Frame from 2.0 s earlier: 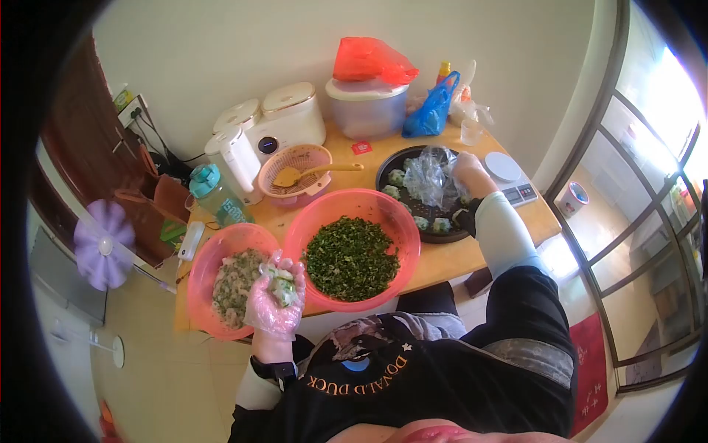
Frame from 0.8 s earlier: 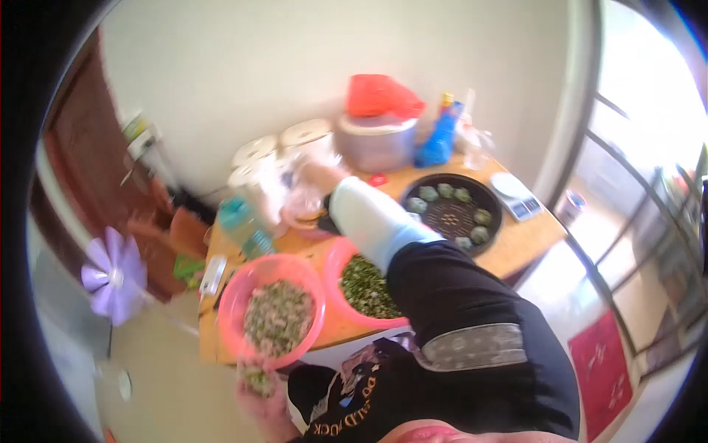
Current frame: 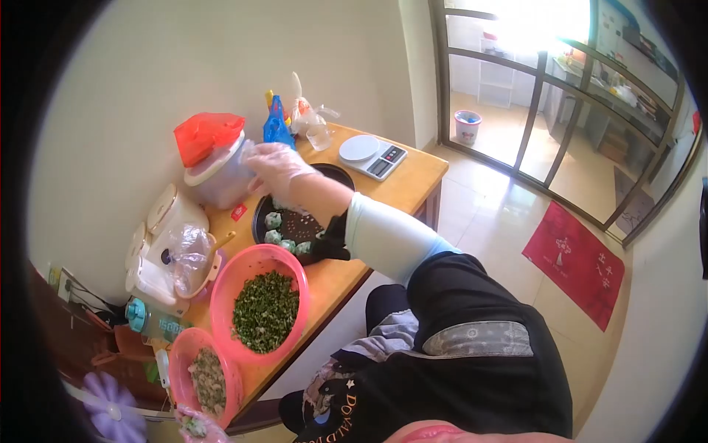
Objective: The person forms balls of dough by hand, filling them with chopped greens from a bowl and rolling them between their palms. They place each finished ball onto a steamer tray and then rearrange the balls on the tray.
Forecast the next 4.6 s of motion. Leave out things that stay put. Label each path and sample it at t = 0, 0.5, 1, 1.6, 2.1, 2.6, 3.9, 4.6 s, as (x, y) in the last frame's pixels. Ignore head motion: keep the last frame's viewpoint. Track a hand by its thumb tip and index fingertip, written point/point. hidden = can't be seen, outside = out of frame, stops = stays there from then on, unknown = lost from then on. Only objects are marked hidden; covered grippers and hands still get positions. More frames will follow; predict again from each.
green-flecked dough ball: (195, 425) (145, 341) (115, 291) (143, 240) (146, 244) (174, 214) (229, 169) (191, 200)
left hand: (180, 414)/(176, 399) (127, 334)/(132, 322) (95, 288)/(102, 268) (126, 238)/(136, 224) (128, 243)/(137, 231) (162, 206)/(163, 200) (207, 163)/(216, 154) (186, 193)/(185, 191)
right hand: (246, 165)/(243, 166) (362, 105)/(377, 98) (500, 138)/(497, 141) (416, 98)/(414, 104) (362, 116)/(360, 123) (389, 122)/(388, 131) (471, 176)/(471, 187) (182, 192)/(194, 202)

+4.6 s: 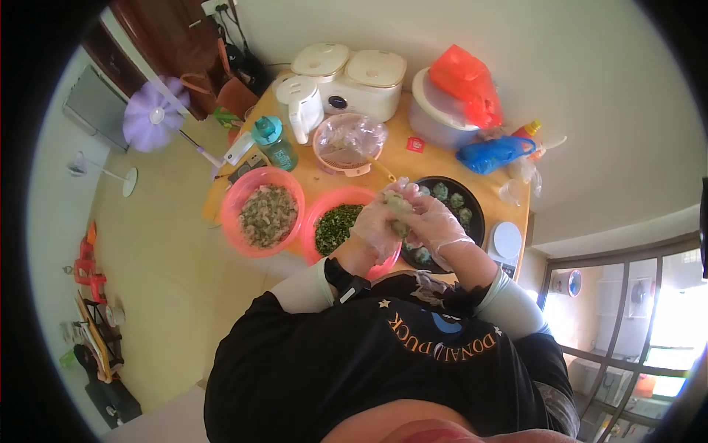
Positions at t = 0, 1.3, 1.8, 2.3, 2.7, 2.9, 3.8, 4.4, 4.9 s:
green-flecked dough ball: (397, 213) (339, 229) (326, 227) (311, 225) (300, 223) (298, 221) (299, 223) (291, 230) (289, 228)
left hand: (400, 206)/(402, 182) (292, 219)/(340, 193) (263, 208)/(301, 175) (268, 212)/(301, 186) (266, 206)/(298, 183) (268, 203)/(291, 179) (284, 204)/(294, 186) (269, 203)/(299, 189) (272, 208)/(296, 192)
right hand: (399, 212)/(397, 209) (337, 216)/(335, 212) (295, 254)/(277, 196) (288, 258)/(274, 200) (279, 209)/(275, 164) (290, 206)/(288, 186) (301, 208)/(308, 202) (301, 228)/(284, 209) (297, 240)/(280, 216)

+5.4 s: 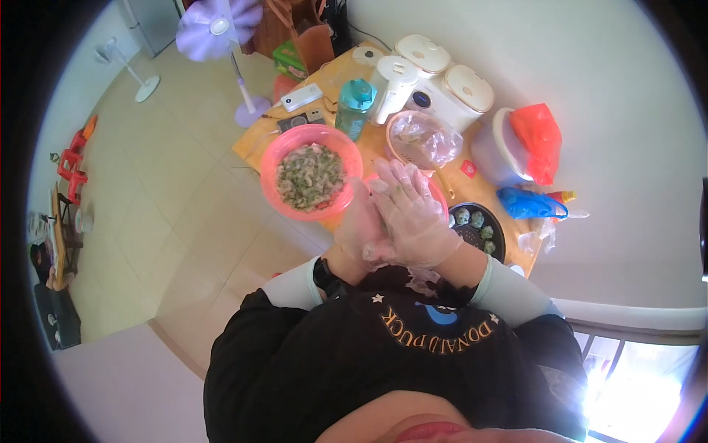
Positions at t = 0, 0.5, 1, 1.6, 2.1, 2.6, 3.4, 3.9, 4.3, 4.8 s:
green-flecked dough ball: (390, 213) (394, 218) (397, 223) (395, 232) (393, 233) (394, 233) (385, 215) (386, 222) stops
left hand: (348, 176)/(397, 167) (354, 180)/(409, 176) (398, 200)/(416, 181) (398, 210)/(408, 197) (397, 208)/(409, 196) (398, 214)/(412, 196) (380, 196)/(391, 180) (386, 200)/(393, 186) (384, 202)/(393, 188) (382, 206)/(389, 187)
right hand: (368, 254)/(375, 185) (369, 256)/(377, 182) (411, 199)/(410, 192) (400, 216)/(394, 212) (396, 213)/(386, 209) (398, 215)/(387, 211) (400, 213)/(413, 226) (391, 212)/(404, 227) (392, 220)/(399, 221) (389, 220)/(397, 226)

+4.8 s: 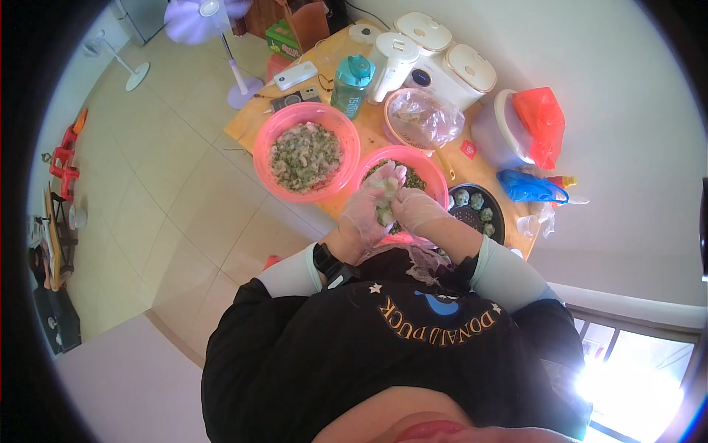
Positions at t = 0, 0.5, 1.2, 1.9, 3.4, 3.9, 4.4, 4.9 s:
green-flecked dough ball: (385, 205) (382, 202) (371, 191) (384, 219) (386, 213) (366, 204) (356, 187) (375, 189)
left hand: (383, 187)/(390, 167) (381, 179)/(391, 165) (349, 164)/(376, 157) (364, 167)/(405, 185) (372, 167)/(405, 187) (368, 185)/(379, 176) (342, 164)/(360, 158) (351, 165)/(380, 164)
right hand: (390, 202)/(397, 208) (395, 206)/(401, 209) (390, 178)/(396, 186) (389, 207)/(382, 195) (385, 196)/(394, 192) (411, 178)/(414, 182) (414, 205)/(406, 191) (409, 193)/(410, 186)

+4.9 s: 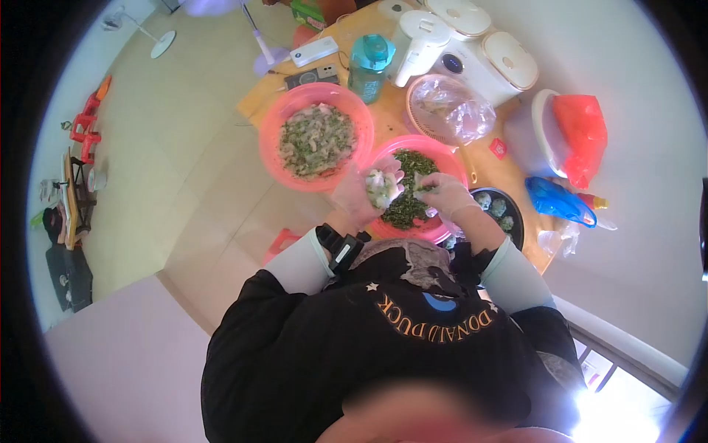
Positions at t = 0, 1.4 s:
green-flecked dough ball: (381, 188) (413, 190)
left hand: (357, 158)/(390, 160) (416, 172)/(427, 159)
right hand: (417, 198)/(421, 189) (418, 176)/(416, 174)

